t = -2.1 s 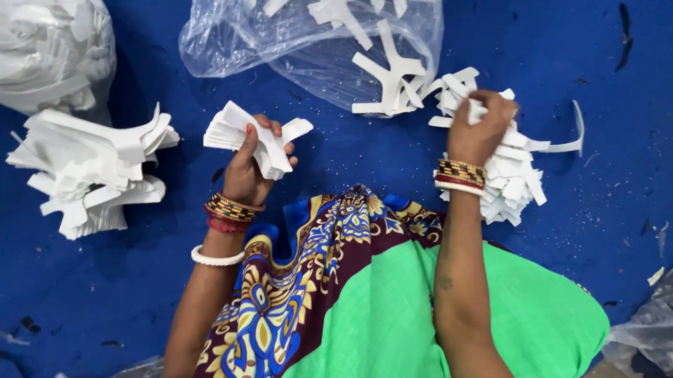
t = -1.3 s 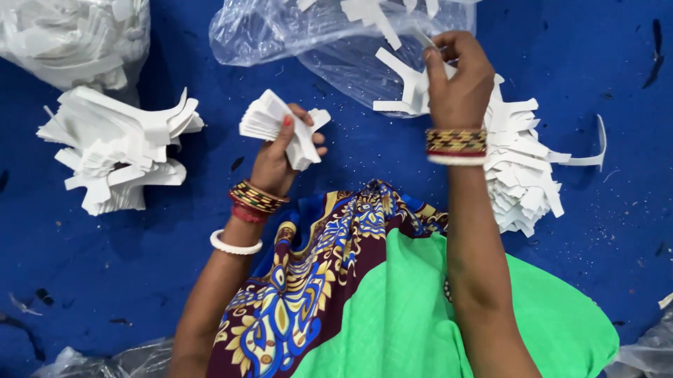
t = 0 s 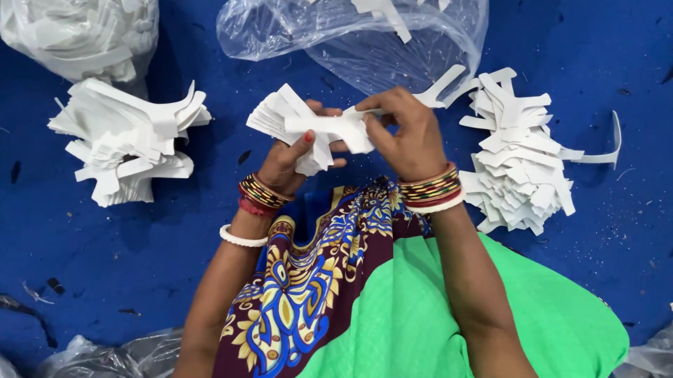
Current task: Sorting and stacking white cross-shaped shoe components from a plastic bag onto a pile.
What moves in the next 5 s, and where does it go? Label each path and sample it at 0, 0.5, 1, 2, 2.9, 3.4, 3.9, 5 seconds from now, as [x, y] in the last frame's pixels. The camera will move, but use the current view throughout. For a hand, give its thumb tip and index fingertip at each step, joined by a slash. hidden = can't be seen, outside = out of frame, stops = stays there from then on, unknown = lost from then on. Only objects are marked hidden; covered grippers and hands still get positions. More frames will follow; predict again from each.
fanned stack of white shoe components: [298, 128] [297, 131] [297, 139] [290, 138] [279, 122] outside outside outside
open clear plastic bag of white components: [363, 38] [363, 38] [363, 38] [363, 38] [363, 38] [363, 38] [358, 27] outside
white cross-shaped shoe component: [350, 127] [336, 138] [320, 152] hidden hidden hidden hidden hidden
white cross-shaped shoe component: [429, 98] [429, 98] [429, 98] [429, 98] [435, 96] [456, 84] hidden hidden
left hand: [311, 132]/[321, 104] [310, 128]/[319, 111] [309, 144]/[315, 120] [307, 152]/[309, 133] [297, 120]/[290, 114] outside unknown
right hand: [367, 119]/[363, 110] [346, 129]/[354, 127] [349, 140]/[346, 134] [361, 144]/[358, 91] [419, 117]/[409, 99] [467, 97]/[476, 77] [512, 32]/[540, 17] outside

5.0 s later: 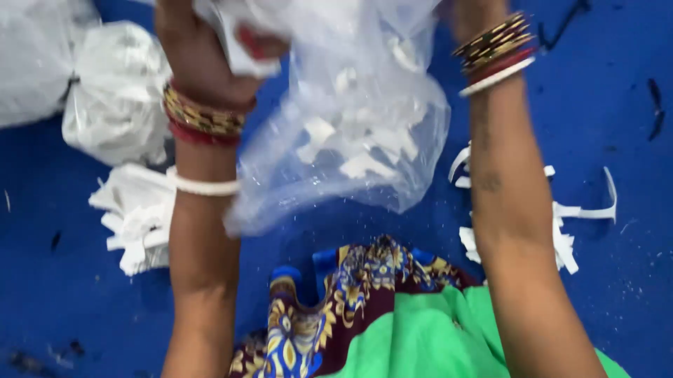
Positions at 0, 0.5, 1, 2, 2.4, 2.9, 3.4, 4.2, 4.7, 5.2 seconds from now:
fanned stack of white shoe components: [247, 37] [212, 29] [178, 37] [236, 67] [255, 78] [262, 185] [291, 186] [277, 194] [280, 193] [280, 186]
open clear plastic bag of white components: [352, 121] [353, 107] [340, 102] [371, 104] [370, 109] [363, 129] stops
white cross-shaped shoe component: hidden hidden hidden [345, 158] [345, 158] [327, 176] [328, 231] [293, 212] hidden hidden
white cross-shaped shoe component: hidden hidden hidden hidden hidden hidden hidden [380, 158] [392, 149] [573, 142]
left hand: outside/[227, 6] outside [229, 56]/[230, 48] [302, 88]/[299, 91] [283, 88]/[278, 90] [283, 179]/[286, 176] [312, 184]/[318, 177] [292, 192]/[301, 187] [300, 187]/[304, 176] [301, 180]/[302, 169]
right hand: outside [428, 6]/[406, 7] [373, 99]/[373, 72] [353, 156]/[354, 128] [351, 127]/[354, 98] [359, 155]/[358, 142] [363, 187]/[357, 167] [335, 192]/[338, 171] [378, 161]/[388, 162] [575, 162]/[573, 153]

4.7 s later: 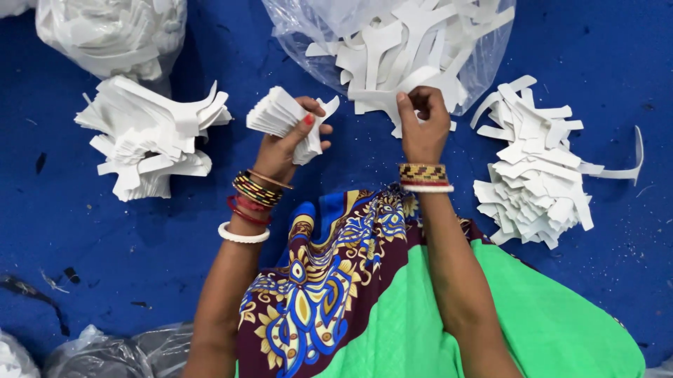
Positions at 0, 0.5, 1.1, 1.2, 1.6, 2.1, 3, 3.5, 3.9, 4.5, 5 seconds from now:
fanned stack of white shoe components: [288, 122] [288, 114] [290, 116] [287, 117] [295, 118] [319, 128] [291, 123] [308, 140] [296, 132] [304, 132] [273, 120]
white cross-shaped shoe component: [419, 80] [628, 84] hidden hidden hidden hidden hidden hidden hidden hidden hidden
white cross-shaped shoe component: [397, 111] [397, 111] [397, 111] [397, 111] [405, 132] [366, 142] [317, 126] hidden hidden hidden hidden
white cross-shaped shoe component: [449, 82] [449, 82] [449, 82] [449, 82] [449, 82] [449, 82] [434, 73] [337, 149] [318, 139] hidden hidden
white cross-shaped shoe component: hidden hidden hidden hidden hidden [419, 18] [419, 18] [419, 18] [415, 16] [377, 110] [298, 113]
left hand: [311, 117]/[315, 104] [312, 109]/[313, 97] [314, 112]/[314, 99] [313, 112]/[314, 99] [320, 114]/[321, 100] [339, 131]/[352, 115] [306, 120]/[318, 109] [315, 139]/[340, 116] [307, 129]/[321, 121] [323, 131]/[337, 110] [282, 114]/[286, 107]
right hand: [400, 94]/[410, 97] [624, 107]/[626, 96] [482, 112]/[481, 100] [449, 117]/[449, 108] [402, 138]/[417, 131] [375, 147]/[374, 137] [410, 79]/[415, 87] [356, 154]/[349, 147] [376, 53]/[367, 37] [386, 111]/[396, 88] [352, 90]/[367, 78]

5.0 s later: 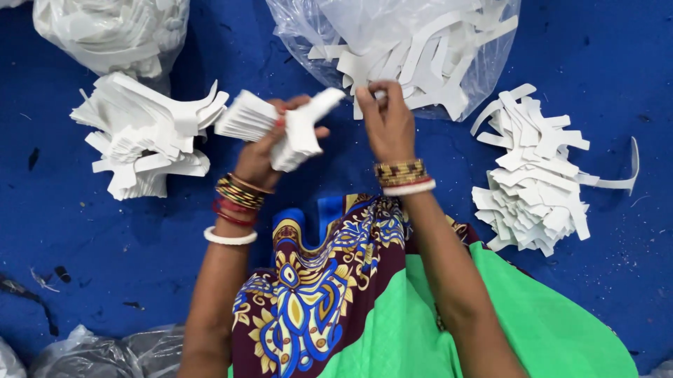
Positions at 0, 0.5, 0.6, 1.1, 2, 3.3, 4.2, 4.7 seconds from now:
fanned stack of white shoe components: [276, 126] [273, 127] [282, 129] [295, 136] [290, 130] [314, 146] [317, 134] [320, 129]
white cross-shaped shoe component: [360, 69] [373, 62] [394, 64] [318, 131] hidden hidden hidden hidden
white cross-shaped shoe component: hidden hidden hidden hidden hidden [449, 95] [438, 100] [347, 125]
left hand: [285, 121]/[289, 113] [283, 120]/[288, 106] [294, 122]/[301, 106] [298, 131]/[311, 110] [308, 130]/[315, 112] [332, 146]/[337, 151] [335, 131]/[343, 130] [340, 131]/[347, 108]
right hand: [355, 98]/[371, 86] [378, 72]/[380, 63] [385, 84]/[392, 78] [333, 146]/[332, 135] [434, 84]/[429, 76] [383, 111]/[389, 107] [452, 101]/[456, 95] [349, 148]/[354, 136]

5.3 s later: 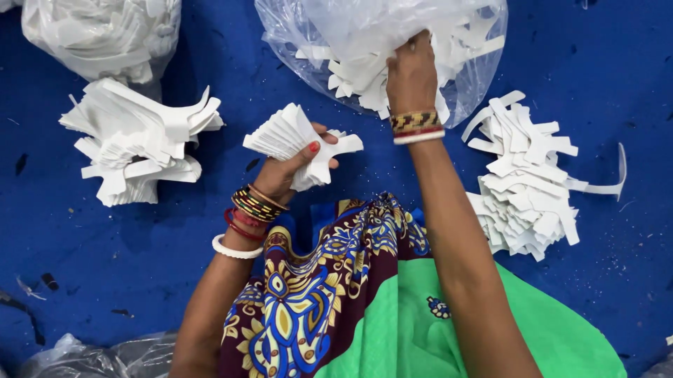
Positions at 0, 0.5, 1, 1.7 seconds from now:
white cross-shaped shoe component: hidden [415, 92] [536, 136] [525, 134]
right hand: [395, 62]/[399, 45] [415, 109]/[432, 98] [546, 149]/[540, 141] [409, 114]/[425, 114]

